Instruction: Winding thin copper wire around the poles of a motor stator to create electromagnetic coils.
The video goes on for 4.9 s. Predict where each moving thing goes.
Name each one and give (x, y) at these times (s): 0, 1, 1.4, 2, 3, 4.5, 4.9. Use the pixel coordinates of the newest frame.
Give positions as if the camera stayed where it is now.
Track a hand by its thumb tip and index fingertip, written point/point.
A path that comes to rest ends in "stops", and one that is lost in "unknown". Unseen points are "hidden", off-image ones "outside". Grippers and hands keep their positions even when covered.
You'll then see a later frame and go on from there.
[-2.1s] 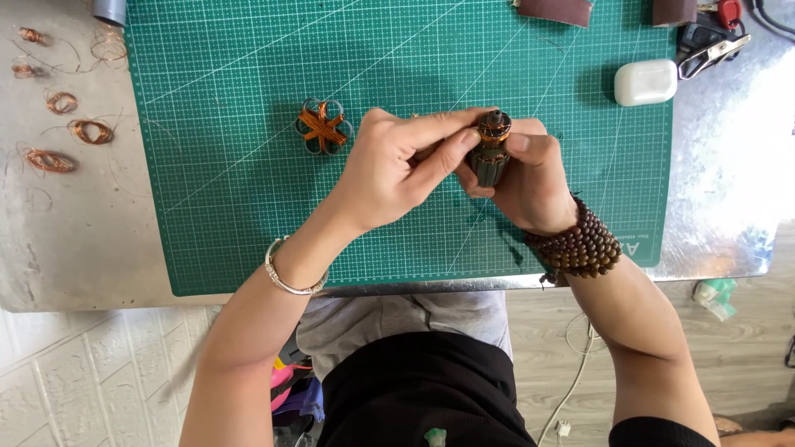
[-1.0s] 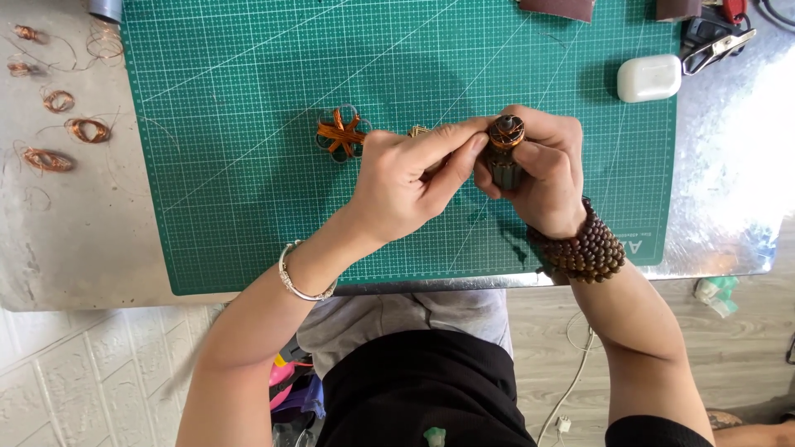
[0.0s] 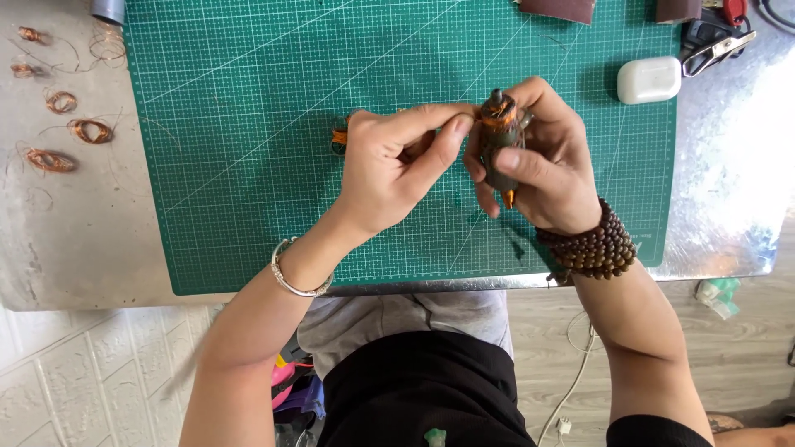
cylindrical motor armature with copper windings: (501, 147) (508, 161) (500, 171) (486, 144) (469, 127) (497, 156) (499, 184)
left hand: (464, 126)/(482, 110) (478, 136)/(489, 113) (473, 148)/(502, 122) (473, 132)/(476, 111) (456, 113)/(468, 94) (474, 139)/(483, 117) (481, 169)/(500, 149)
right hand: (501, 154)/(501, 127) (523, 132)/(466, 153) (515, 140)/(458, 161) (498, 146)/(472, 139) (447, 151)/(464, 126) (510, 126)/(471, 172) (515, 159)/(470, 215)

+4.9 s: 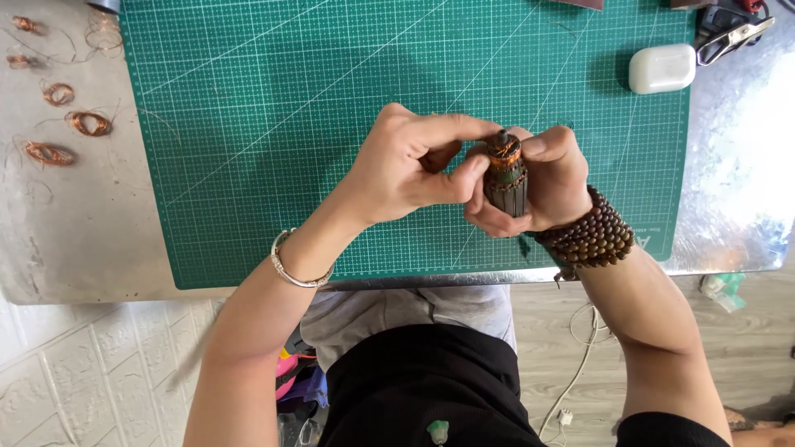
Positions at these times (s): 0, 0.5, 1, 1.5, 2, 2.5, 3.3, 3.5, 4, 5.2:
cylindrical motor armature with copper windings: (506, 176) (498, 156) (509, 176) (488, 139) (499, 143) (508, 159) (503, 151) (505, 150) (507, 153) (511, 187)
left hand: (487, 162)/(506, 140) (485, 145)/(488, 118) (486, 162)/(505, 130) (472, 132)/(486, 97) (471, 126)/(492, 106) (481, 137)/(501, 116) (484, 142)/(501, 108) (479, 134)/(498, 110) (478, 135)/(499, 119) (491, 178)/(512, 147)
right hand: (523, 151)/(475, 209) (509, 137)/(478, 166) (534, 149)/(473, 205) (503, 151)/(481, 113) (503, 137)/(468, 139) (535, 142)/(477, 177) (511, 142)/(479, 152) (513, 142)/(469, 144) (514, 153)/(473, 148) (538, 173)/(485, 218)

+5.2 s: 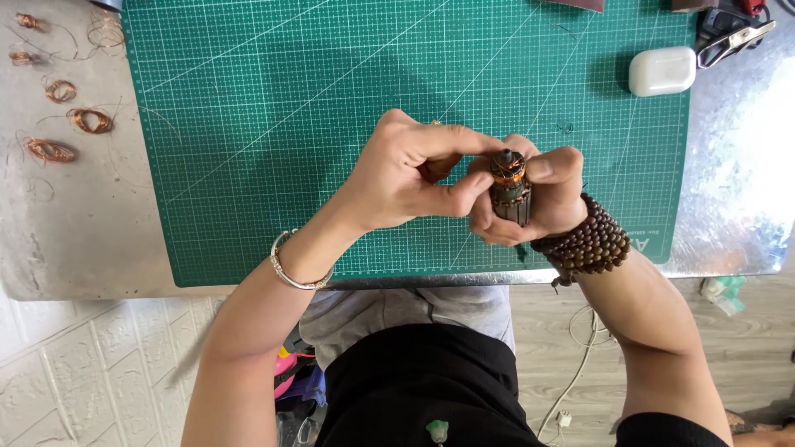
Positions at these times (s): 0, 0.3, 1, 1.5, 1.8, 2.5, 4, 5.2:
cylindrical motor armature with copper windings: (511, 189) (494, 143) (502, 151) (502, 139) (494, 137) (502, 154) (501, 156) (494, 157)
left hand: (491, 179)/(511, 149) (474, 140)/(487, 105) (478, 133)/(485, 134) (470, 128)/(471, 132) (472, 126)/(468, 135) (479, 142)/(477, 147) (477, 133)/(462, 152) (491, 158)/(491, 98)
right hand: (538, 175)/(484, 219) (502, 151)/(469, 144) (516, 142)/(482, 159) (489, 151)/(502, 123) (498, 130)/(484, 122) (508, 144)/(504, 120) (515, 138)/(479, 116) (497, 142)/(476, 143)

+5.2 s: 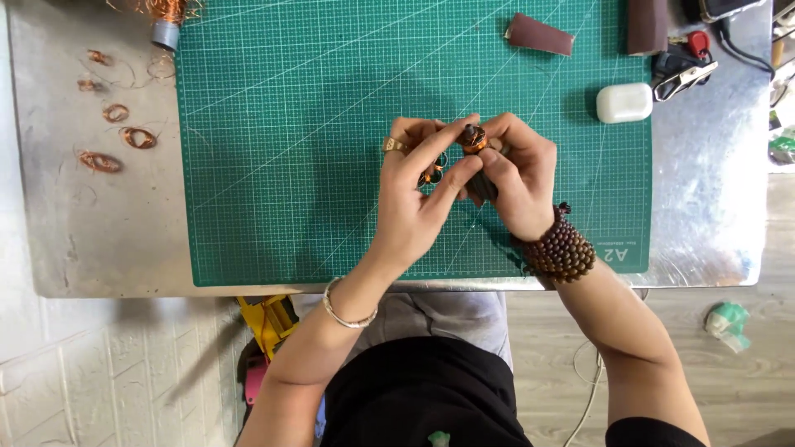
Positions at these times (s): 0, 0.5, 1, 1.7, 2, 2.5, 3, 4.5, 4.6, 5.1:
cylindrical motor armature with copper windings: (478, 161) (429, 172) (421, 203) (419, 214) (411, 211) (386, 199) (354, 205) (408, 188) (413, 204) (418, 240)
left hand: (475, 160)/(473, 111) (428, 173)/(433, 146) (423, 193)/(432, 174) (437, 227)/(431, 191) (428, 224)/(421, 190) (404, 207)/(400, 175) (355, 172)/(377, 169) (431, 191)/(426, 172) (445, 212)/(429, 193) (444, 251)/(428, 239)
right hand: (481, 150)/(464, 153) (450, 164)/(442, 158) (437, 177)/(422, 154) (455, 174)/(453, 170) (456, 170)/(456, 168) (489, 176)/(487, 177) (464, 208)/(455, 202) (452, 187)/(447, 181) (449, 182)/(450, 183) (456, 175)/(458, 174)

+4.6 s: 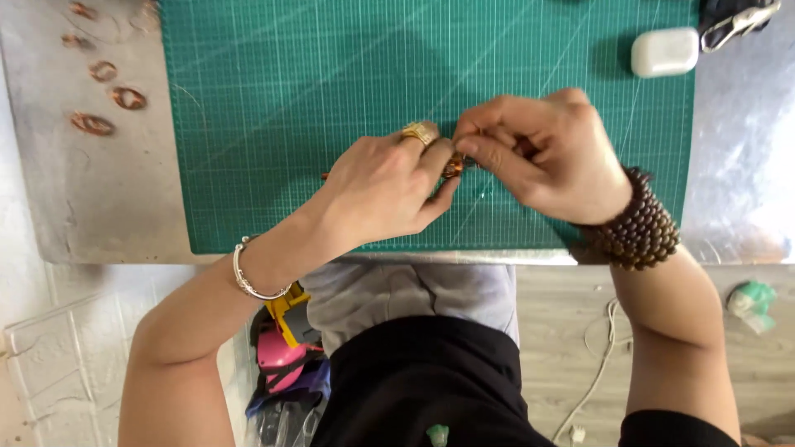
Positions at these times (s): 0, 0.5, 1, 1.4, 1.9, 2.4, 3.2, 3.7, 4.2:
cylindrical motor armature with copper windings: (420, 168) (423, 207) (418, 208) (411, 200) (405, 149) (402, 145) (413, 203) (391, 167) (406, 190)
left hand: (454, 176)/(437, 155) (452, 219)/(434, 206) (444, 221)/(434, 194) (441, 208)/(432, 188) (436, 163)/(424, 122) (422, 144)/(407, 126) (436, 192)/(432, 181) (415, 174)/(406, 147) (423, 193)/(406, 178)
right hand: (458, 140)/(460, 142) (468, 133)/(470, 133) (460, 159)/(460, 156) (455, 176)/(452, 175) (452, 157)/(452, 157) (447, 159)/(449, 160) (446, 161)/(449, 168) (438, 178)/(442, 182) (438, 169)/(439, 166)

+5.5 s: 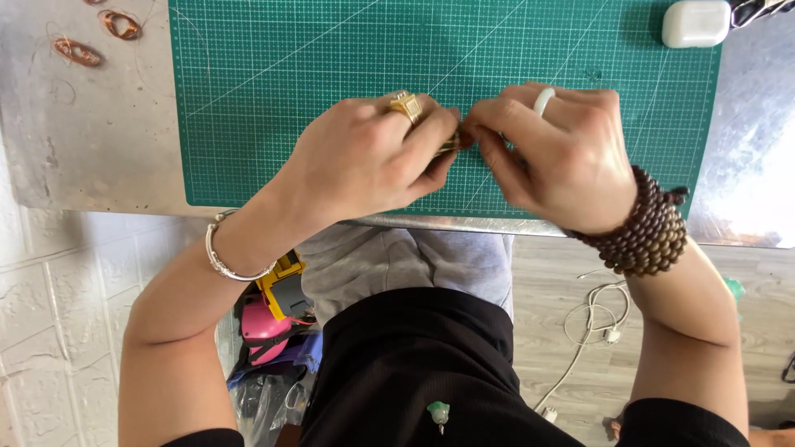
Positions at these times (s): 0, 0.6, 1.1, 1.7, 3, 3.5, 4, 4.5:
cylindrical motor armature with copper windings: (435, 144) (437, 140) (429, 88) (432, 122) (432, 109) (399, 45) (387, 55) (393, 99)
left hand: (452, 143)/(436, 127) (454, 137)/(456, 119) (448, 88)/(445, 67) (445, 110)/(425, 107) (450, 100)/(440, 77) (442, 49)/outside (438, 54)/(420, 18) (440, 103)/(419, 65)
right hand: (474, 116)/(479, 119) (468, 95)/(472, 105) (473, 112)/(475, 119) (472, 89)/(476, 87) (453, 91)/(467, 80) (469, 56)/(471, 65) (456, 55)/(462, 15) (429, 78)/(451, 77)

